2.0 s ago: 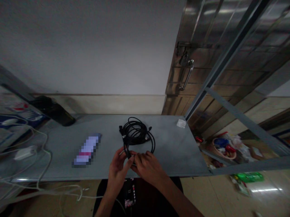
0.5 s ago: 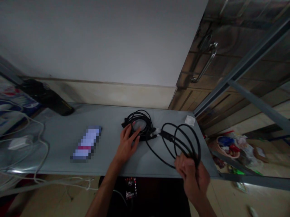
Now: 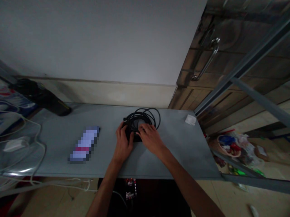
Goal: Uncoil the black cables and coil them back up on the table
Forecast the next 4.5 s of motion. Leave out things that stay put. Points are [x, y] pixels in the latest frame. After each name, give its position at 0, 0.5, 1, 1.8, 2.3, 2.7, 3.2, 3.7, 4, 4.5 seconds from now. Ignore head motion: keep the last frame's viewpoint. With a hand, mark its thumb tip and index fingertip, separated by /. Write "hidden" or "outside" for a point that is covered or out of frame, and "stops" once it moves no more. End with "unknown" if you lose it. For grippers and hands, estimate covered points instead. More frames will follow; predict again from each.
black cable: [144, 122] [139, 127] [148, 139] [165, 138] [165, 138] [165, 138] [165, 138] [165, 138] [165, 138] [166, 133]
black cable: [139, 125] [138, 128] [148, 140] [165, 139] [165, 139] [165, 139] [165, 139] [165, 139] [165, 139] [166, 135]
black cable: [138, 128] [138, 130] [148, 141] [165, 140] [165, 140] [165, 140] [165, 140] [165, 140] [165, 140] [165, 136]
left hand: [133, 134]/[129, 123] [129, 132]/[123, 122] [139, 140]/[137, 127] [121, 152]/[118, 140] [116, 154]/[113, 144] [115, 154]/[114, 146] [113, 155]/[113, 147] stops
right hand: [138, 134]/[139, 131] [130, 144]/[136, 135] [143, 161]/[147, 150] [195, 160]/[201, 151] [201, 160]/[204, 157] [203, 161]/[205, 159] [203, 162]/[207, 161] [196, 159]/[201, 156] [161, 158]/[168, 142] [154, 147]/[161, 142]

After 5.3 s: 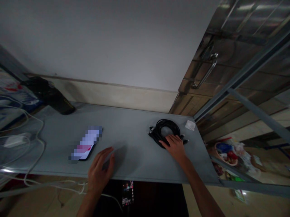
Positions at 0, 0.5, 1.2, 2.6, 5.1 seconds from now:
black cable: [167, 133] [168, 132] [165, 128] [166, 85] hidden
black cable: [167, 134] [167, 133] [164, 130] stops
left hand: [113, 156]/[114, 150] [143, 115]/[142, 112] [147, 115]/[146, 117] [150, 118]/[152, 120] [150, 135]/[157, 132]
right hand: [160, 141]/[165, 141] [161, 140]/[165, 140] [157, 135]/[164, 135] [164, 88]/[161, 98] unknown

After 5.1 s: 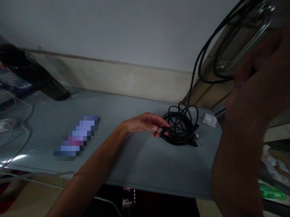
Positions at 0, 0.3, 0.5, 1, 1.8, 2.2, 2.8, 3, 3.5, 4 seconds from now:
black cable: hidden [198, 53] [164, 82] [163, 103] [169, 97] [165, 105] [176, 97] [184, 89] [193, 82] [282, 11]
black cable: [179, 124] [176, 123] [175, 124] [175, 124] [177, 122] [174, 124] [170, 121] [171, 120] [172, 120] [174, 122]
left hand: [159, 130]/[169, 127] [153, 114]/[158, 111] [154, 105]/[156, 107] [152, 103]/[154, 104] [165, 112]/[166, 116] [158, 106]/[155, 109] [153, 103]/[153, 103] [153, 104]/[153, 104] [153, 105]/[153, 106] [159, 110]/[158, 106]

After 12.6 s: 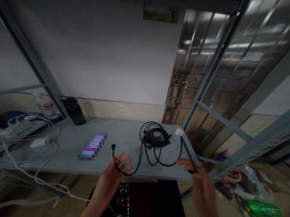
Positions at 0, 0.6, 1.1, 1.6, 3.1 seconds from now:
black cable: [159, 160] [133, 152] [129, 151] [128, 154] [121, 143]
left hand: [115, 156]/[122, 154] [121, 161]/[117, 153] [120, 154]/[124, 147] [118, 156]/[123, 147] [119, 144]/[117, 136]
right hand: [194, 173]/[184, 167] [129, 165]/[125, 158] [120, 169]/[127, 163] [131, 147]/[137, 142] [155, 129]/[159, 132]

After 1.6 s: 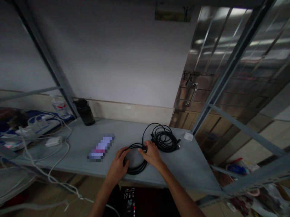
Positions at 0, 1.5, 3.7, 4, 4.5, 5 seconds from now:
black cable: [135, 159] [129, 147] stops
black cable: [161, 136] [166, 135] [170, 173] [153, 180] [149, 175] [131, 142]
left hand: [126, 160]/[131, 150] [127, 148]/[125, 139] [111, 162]/[117, 154] [140, 180]/[144, 173] [145, 169]/[145, 169] [124, 144]/[123, 141]
right hand: [139, 150]/[144, 145] [164, 133]/[167, 136] unknown

